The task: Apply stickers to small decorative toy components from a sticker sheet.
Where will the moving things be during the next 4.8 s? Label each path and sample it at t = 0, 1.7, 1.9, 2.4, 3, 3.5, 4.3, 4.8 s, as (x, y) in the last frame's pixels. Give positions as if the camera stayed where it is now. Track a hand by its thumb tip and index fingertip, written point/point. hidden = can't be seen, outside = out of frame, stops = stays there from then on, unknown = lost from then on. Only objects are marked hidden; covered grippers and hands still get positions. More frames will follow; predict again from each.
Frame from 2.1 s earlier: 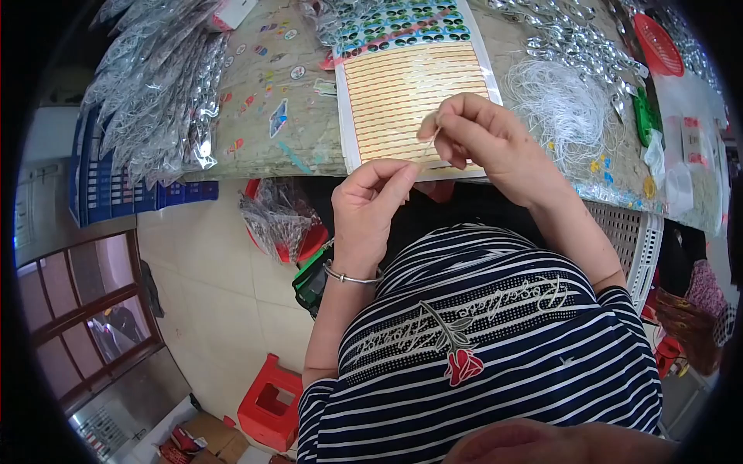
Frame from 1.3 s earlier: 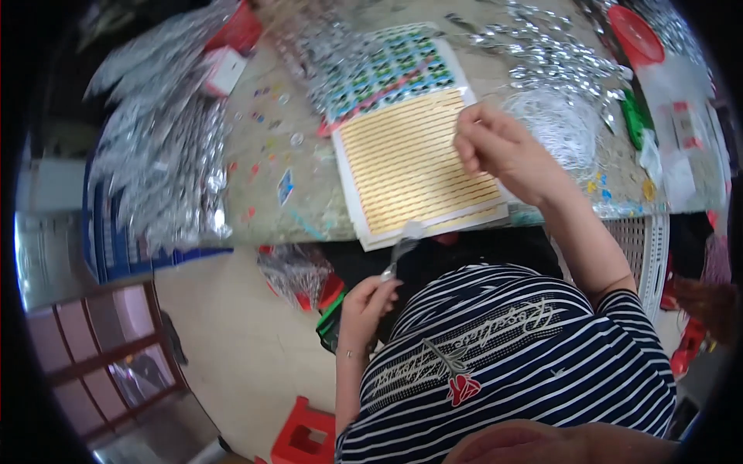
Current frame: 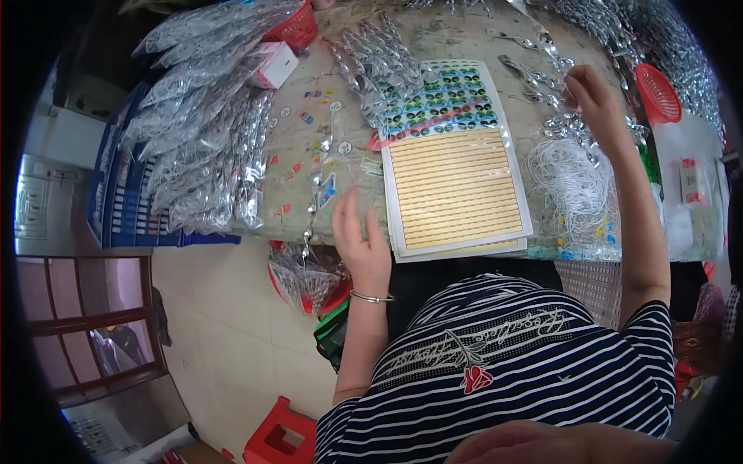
silver twisted spiral rod: (553, 52) (441, 211) (464, 250) (476, 251) (465, 273) (495, 250) (447, 223) (466, 218)
thin white string: hidden hidden hidden (602, 214) (654, 182) (566, 229) (486, 233) (500, 223)
left hand: (368, 213)/(351, 192) (443, 220)/(455, 215) (466, 261)/(473, 255) (479, 264)/(484, 253) (474, 284)/(474, 266) (504, 265)/(507, 244) (481, 233)/(480, 231) (500, 229)/(494, 214)
right hand: (569, 80)/(566, 78) (570, 243)/(572, 235) (558, 235)/(562, 226) (610, 222)/(607, 214) (678, 158)/(669, 164) (578, 220)/(553, 201) (500, 224)/(489, 202) (507, 216)/(501, 189)

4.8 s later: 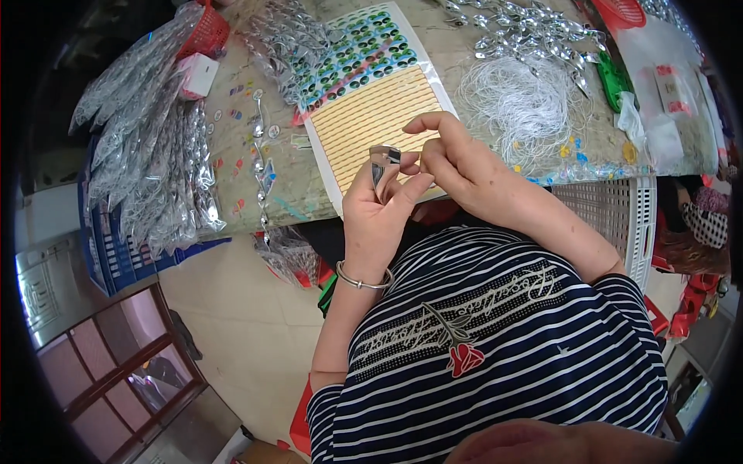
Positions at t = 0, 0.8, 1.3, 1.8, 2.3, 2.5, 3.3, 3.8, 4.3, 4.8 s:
silver twisted spiral rod: (381, 172) (343, 173) (382, 148) (381, 151) (382, 155) (380, 156) (377, 158) (398, 164) hidden hidden
thin white string: (421, 167) (399, 167) (409, 147) (400, 157) (399, 156) (397, 157) (389, 151) (404, 153) (408, 168) (404, 199)
left hand: (420, 174)/(414, 159) (383, 166)/(385, 165) (379, 162)/(386, 131) (379, 166)/(387, 136) (380, 168)/(390, 139) (377, 168)/(387, 141) (375, 170)/(386, 143) (399, 186)/(398, 146) (403, 199)/(406, 164) (410, 205)/(412, 196)
right hand: (428, 157)/(416, 130) (420, 172)/(411, 158) (430, 148)/(428, 148) (418, 161)/(420, 160) (418, 160)/(418, 160) (418, 160)/(420, 160) (414, 162)/(416, 161) (415, 160)/(418, 157) (418, 161)/(420, 161) (405, 185)/(402, 186)

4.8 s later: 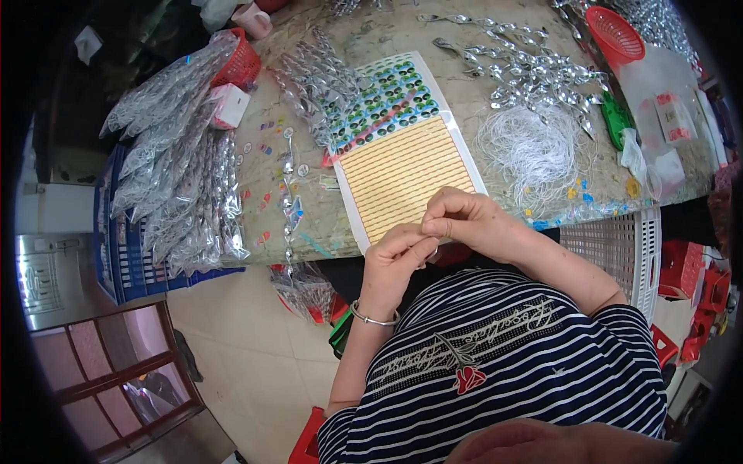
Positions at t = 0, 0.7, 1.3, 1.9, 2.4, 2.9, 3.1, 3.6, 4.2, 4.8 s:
left hand: (431, 246)/(434, 238) (394, 266)/(399, 261) (417, 248)/(423, 252) (420, 239)/(427, 238) (418, 240)/(424, 238) (425, 237)/(433, 232) (430, 240)/(436, 236) (432, 247)/(439, 244) (428, 243)/(431, 235) (427, 241)/(432, 236)
right hand: (429, 228)/(426, 229) (473, 215)/(472, 213) (441, 231)/(441, 224) (439, 234)/(436, 229) (441, 233)/(440, 232) (440, 222)/(434, 222) (438, 229)/(431, 227) (435, 231)/(430, 231) (438, 225)/(434, 228) (447, 232)/(439, 228)

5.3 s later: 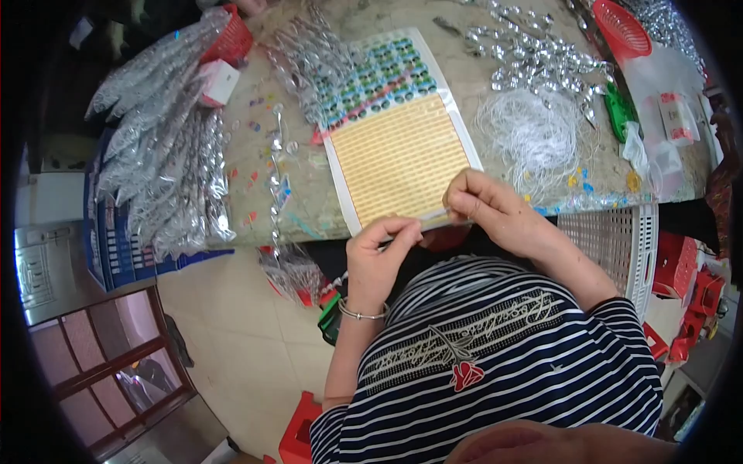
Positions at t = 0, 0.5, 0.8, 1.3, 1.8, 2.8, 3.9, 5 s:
silver twisted spiral rod: (339, 281) (344, 297) (343, 308) (343, 313) (344, 307) (346, 294) (347, 285) (412, 245)
thin white string: (432, 216) (411, 218) (409, 216) (414, 223) (409, 224) (421, 212) (421, 215) (447, 195)
left hand: (414, 228)/(414, 224) (406, 223)/(411, 222) (406, 222)/(412, 222) (407, 222)/(412, 221) (402, 224)/(405, 233) (411, 226)/(413, 226) (416, 223)/(420, 218) (410, 265)/(412, 245)
right hand: (453, 198)/(453, 206) (432, 236)/(424, 226) (434, 242)/(424, 229) (429, 232)/(428, 221) (413, 218)/(415, 218) (435, 205)/(432, 205) (430, 219)/(432, 212) (462, 154)/(459, 160)

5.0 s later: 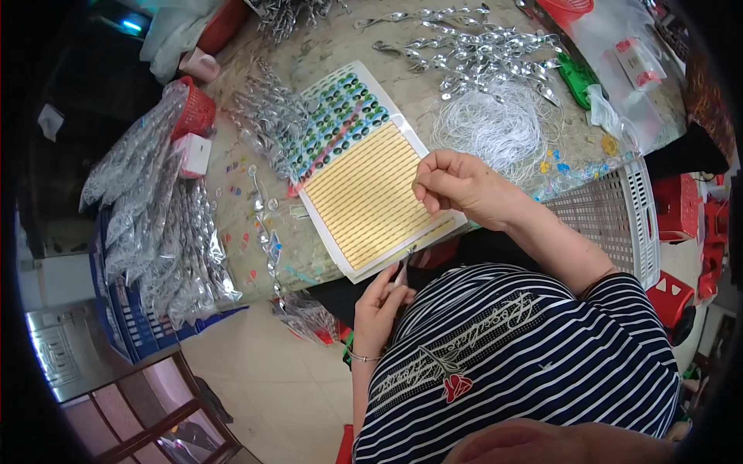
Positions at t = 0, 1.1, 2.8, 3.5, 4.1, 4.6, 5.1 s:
silver twisted spiral rod: (401, 270) (253, 214) (243, 272) stops
silver twisted spiral rod: hidden hidden (324, 256) (374, 251) (389, 254) (383, 251) (365, 247)
thin white string: hidden hidden hidden hidden (552, 115) (565, 118) (401, 247)
left hand: (404, 289)/(402, 270) (264, 245)/(248, 231) (338, 267)/(344, 261) (377, 260)/(390, 256) (393, 268)/(400, 266) (389, 266)/(395, 261) (409, 249)/(400, 223)
right hand: (420, 178)/(419, 184) (484, 94)/(487, 93) (531, 108)/(530, 97) (561, 110)/(567, 105) (560, 110)/(564, 108) (578, 104)/(574, 106) (418, 247)/(412, 240)

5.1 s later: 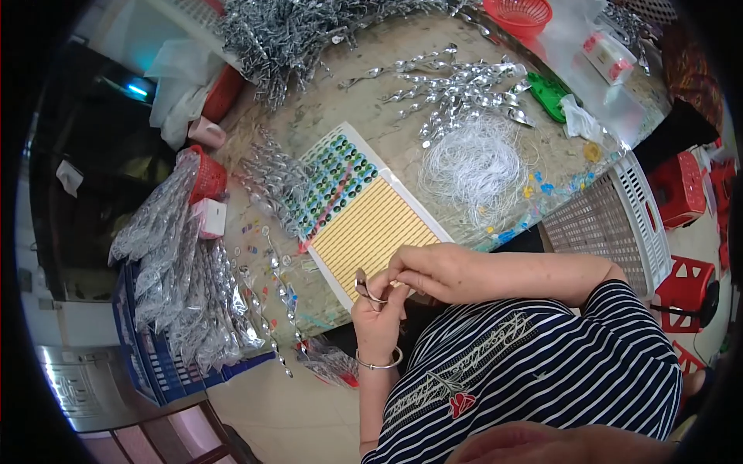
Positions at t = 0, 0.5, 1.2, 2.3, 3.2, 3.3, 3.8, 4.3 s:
silver twisted spiral rod: (363, 289) (344, 298) (325, 299) (335, 294) (360, 268) (364, 267) stops
thin white string: (392, 285) (410, 285) (375, 234) (369, 287) (380, 269) (378, 265) (369, 258) (373, 260)
left hand: (402, 287)/(393, 265) (383, 289)/(387, 282) (343, 289)/(345, 289) (361, 290)/(362, 293) (371, 286)/(367, 268) (378, 286)/(366, 264) (386, 289)/(360, 261) (390, 290)/(364, 261)
right hand: (403, 284)/(400, 278) (415, 234)/(408, 232) (409, 172)/(407, 171) (380, 286)/(372, 278) (388, 265)/(389, 266) (389, 262)/(392, 262) stops

